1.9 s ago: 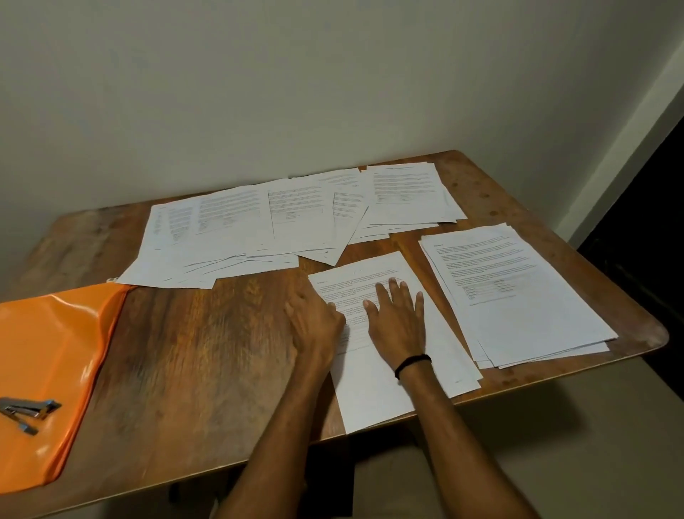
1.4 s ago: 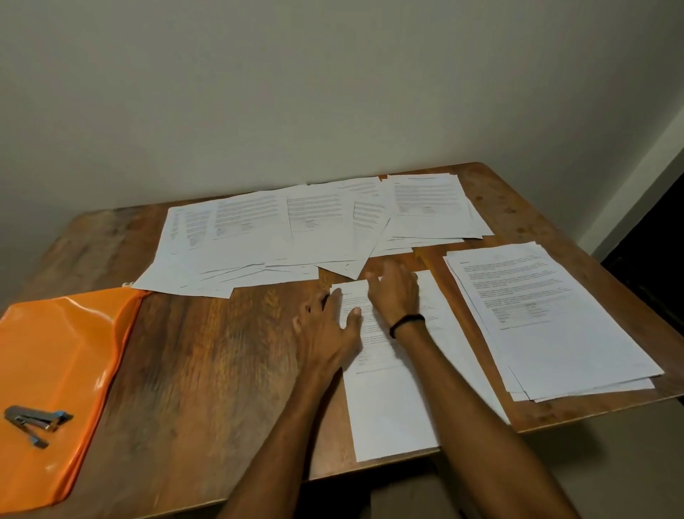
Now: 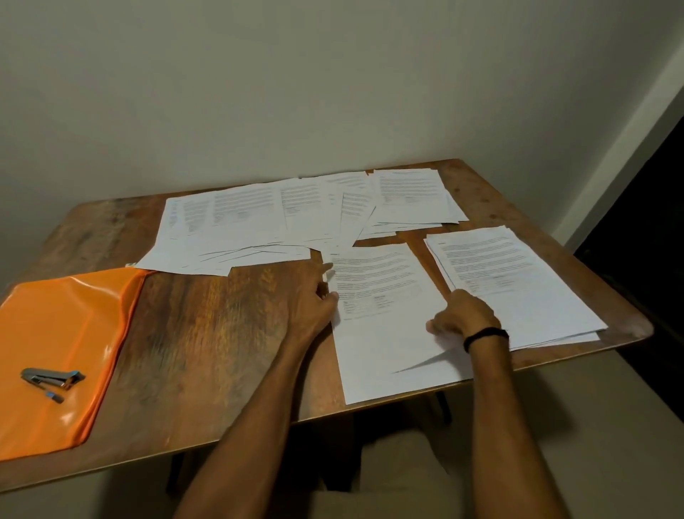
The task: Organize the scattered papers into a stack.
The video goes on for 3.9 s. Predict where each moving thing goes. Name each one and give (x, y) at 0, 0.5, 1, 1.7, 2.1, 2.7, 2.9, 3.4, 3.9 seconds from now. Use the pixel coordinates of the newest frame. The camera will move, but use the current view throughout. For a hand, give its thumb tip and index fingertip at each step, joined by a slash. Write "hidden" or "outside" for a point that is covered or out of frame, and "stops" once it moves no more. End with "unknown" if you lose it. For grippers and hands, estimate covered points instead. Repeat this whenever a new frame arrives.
printed white sheet: (387, 303) (392, 317) (386, 321) (386, 321) (386, 321) hidden hidden hidden hidden
printed white sheet: (309, 214) (309, 214) (309, 214) (307, 201) (342, 234) (357, 282) (377, 301) (387, 315) (385, 320)
left hand: (337, 291)/(332, 266) (342, 296)/(340, 294) (315, 279)/(308, 271) (300, 275)/(290, 265) (287, 260)/(274, 262) (310, 287)/(294, 260) (328, 293)/(321, 267) (345, 296)/(339, 283) (337, 294)/(334, 282)
right hand: (433, 323)/(445, 317) (377, 306)/(401, 285) (333, 235)/(341, 241) (330, 222)/(341, 212) (388, 255)/(387, 243) (398, 287)/(400, 279) (410, 282)/(417, 268) (431, 300)/(432, 292) (399, 295)/(410, 297)

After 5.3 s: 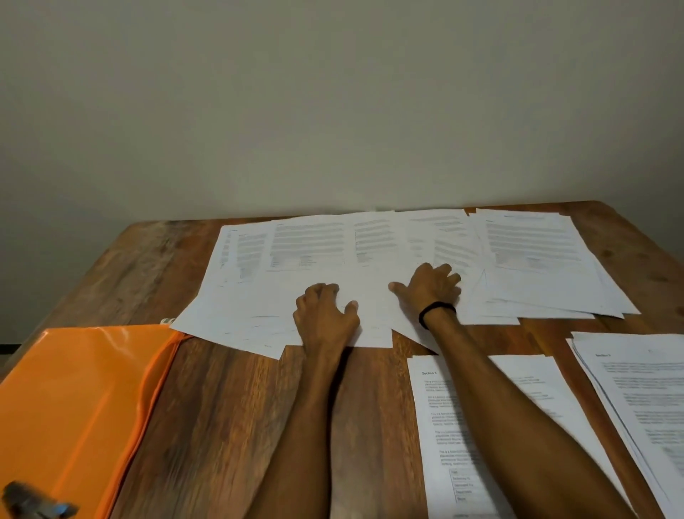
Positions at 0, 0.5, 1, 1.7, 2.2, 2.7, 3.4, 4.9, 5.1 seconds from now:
pair of printed white sheets: (308, 262) (308, 262) (335, 260) (387, 269) (394, 289) (386, 287) (515, 467) (503, 484) (503, 484)
left hand: (352, 301)/(333, 286) (361, 298)/(334, 286) (354, 296)/(354, 300) (338, 270)/(320, 260) (361, 293)/(351, 270) (356, 288)/(347, 269) (470, 438)/(461, 401) (400, 336)/(379, 310) (399, 333)/(381, 310)
right hand: (392, 282)/(424, 276) (394, 282)/(429, 272) (407, 282)/(401, 281) (426, 277)/(426, 266) (430, 295)/(429, 279) (428, 268)/(429, 262) (577, 419)/(592, 408) (418, 299)/(427, 296) (407, 290)/(416, 289)

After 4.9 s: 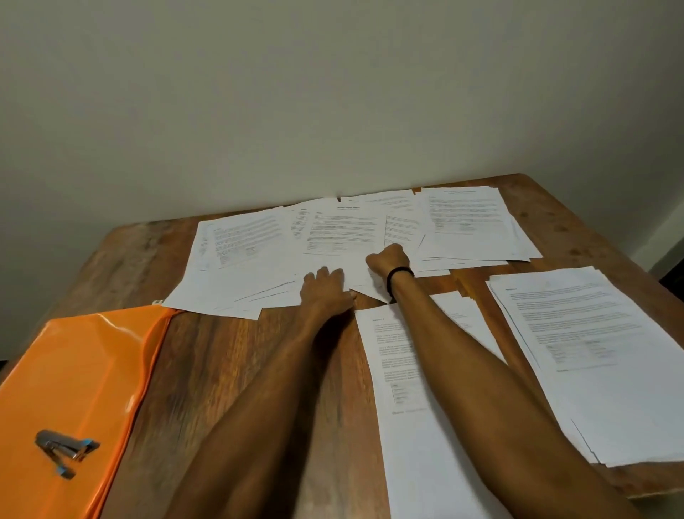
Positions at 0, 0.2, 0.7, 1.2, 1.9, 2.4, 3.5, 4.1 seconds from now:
printed white sheet with title: (342, 244) (340, 245) (382, 295) (434, 384) (446, 407) (433, 409) (436, 402) (437, 396)
printed white sheet: (395, 238) (395, 238) (395, 238) (395, 238) (395, 238) (395, 238) (340, 283) (280, 399)
left hand: (356, 292)/(339, 275) (354, 290)/(340, 275) (339, 265)/(350, 273) (379, 365)/(378, 345) (399, 367)/(357, 324) (384, 344)/(360, 320) (265, 278)/(292, 296) (240, 402)/(221, 371)
right hand: (367, 261)/(377, 260) (359, 255)/(368, 255) (420, 291)/(413, 283) (465, 313)/(477, 323) (435, 358)/(476, 329) (419, 322)/(448, 292) (379, 321)/(381, 306) (352, 389)/(376, 365)

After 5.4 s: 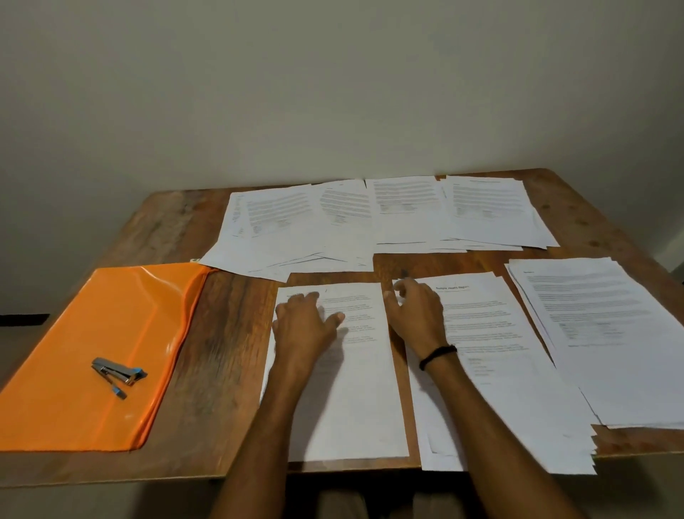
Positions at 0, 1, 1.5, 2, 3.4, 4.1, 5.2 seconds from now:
printed white sheet: (283, 225) (306, 206) (339, 240) (375, 254) (463, 342) (461, 343) (475, 341)
left hand: (341, 313)/(316, 294) (311, 268)/(277, 231) (316, 252)/(298, 229) (338, 268)/(312, 238) (446, 352)/(426, 310) (443, 371)/(417, 305) (317, 234)/(291, 232)
right hand: (387, 291)/(393, 296) (338, 220)/(336, 215) (375, 275)/(383, 258) (426, 278)/(442, 281) (510, 339)/(519, 320) (503, 337)/(517, 322) (343, 256)/(355, 251)

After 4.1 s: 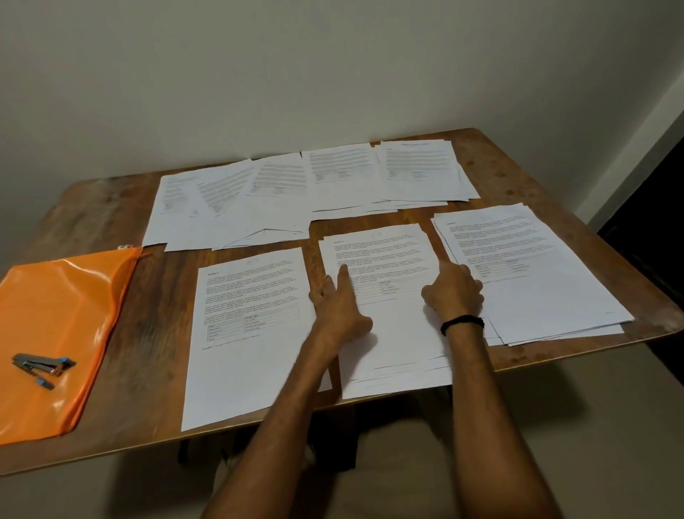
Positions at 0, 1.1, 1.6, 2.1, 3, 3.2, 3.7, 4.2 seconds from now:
printed white sheet: (393, 296) (407, 294) (407, 294) (407, 294) (398, 293) (399, 294) (434, 285) (436, 286)
printed white sheet: (277, 193) (277, 193) (271, 187) (231, 184) (265, 329) (268, 322) (308, 315) (314, 315)
left hand: (372, 322)/(346, 264) (250, 209)/(224, 210) (239, 206)/(231, 203) (184, 225)/(174, 220) (249, 320)/(229, 301) (269, 315)/(229, 295) (311, 305)/(268, 282) (307, 308)/(277, 276)
right hand: (426, 284)/(439, 270) (278, 228)/(291, 223) (279, 230)/(292, 223) (262, 184)/(276, 189) (324, 282)/(337, 264) (329, 291)/(348, 271) (363, 281)/(382, 266) (366, 278)/(385, 263)

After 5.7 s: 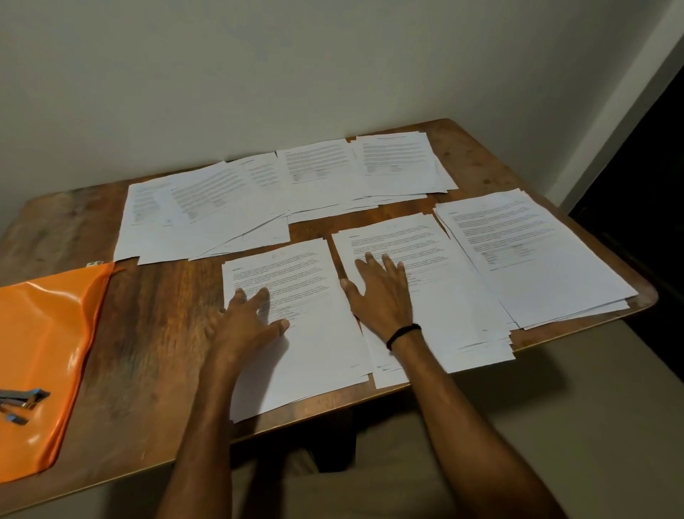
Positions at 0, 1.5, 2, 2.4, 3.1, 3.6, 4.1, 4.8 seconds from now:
printed white sheet: (221, 207) (216, 197) (219, 179) (230, 247) (353, 277) (313, 297) (291, 327) (285, 323)
left hand: (287, 318)/(262, 285) (244, 237)/(223, 232) (203, 193)/(180, 201) (208, 264)/(184, 237) (310, 292)/(289, 256) (266, 314)/(240, 283) (263, 336)/(246, 317) (228, 276)/(220, 270)
right hand: (344, 279)/(358, 260) (247, 203)/(262, 204) (279, 201)/(286, 196) (291, 237)/(302, 234) (379, 258)/(389, 259) (341, 270)/(354, 262) (318, 303)/(327, 289) (263, 238)/(279, 231)

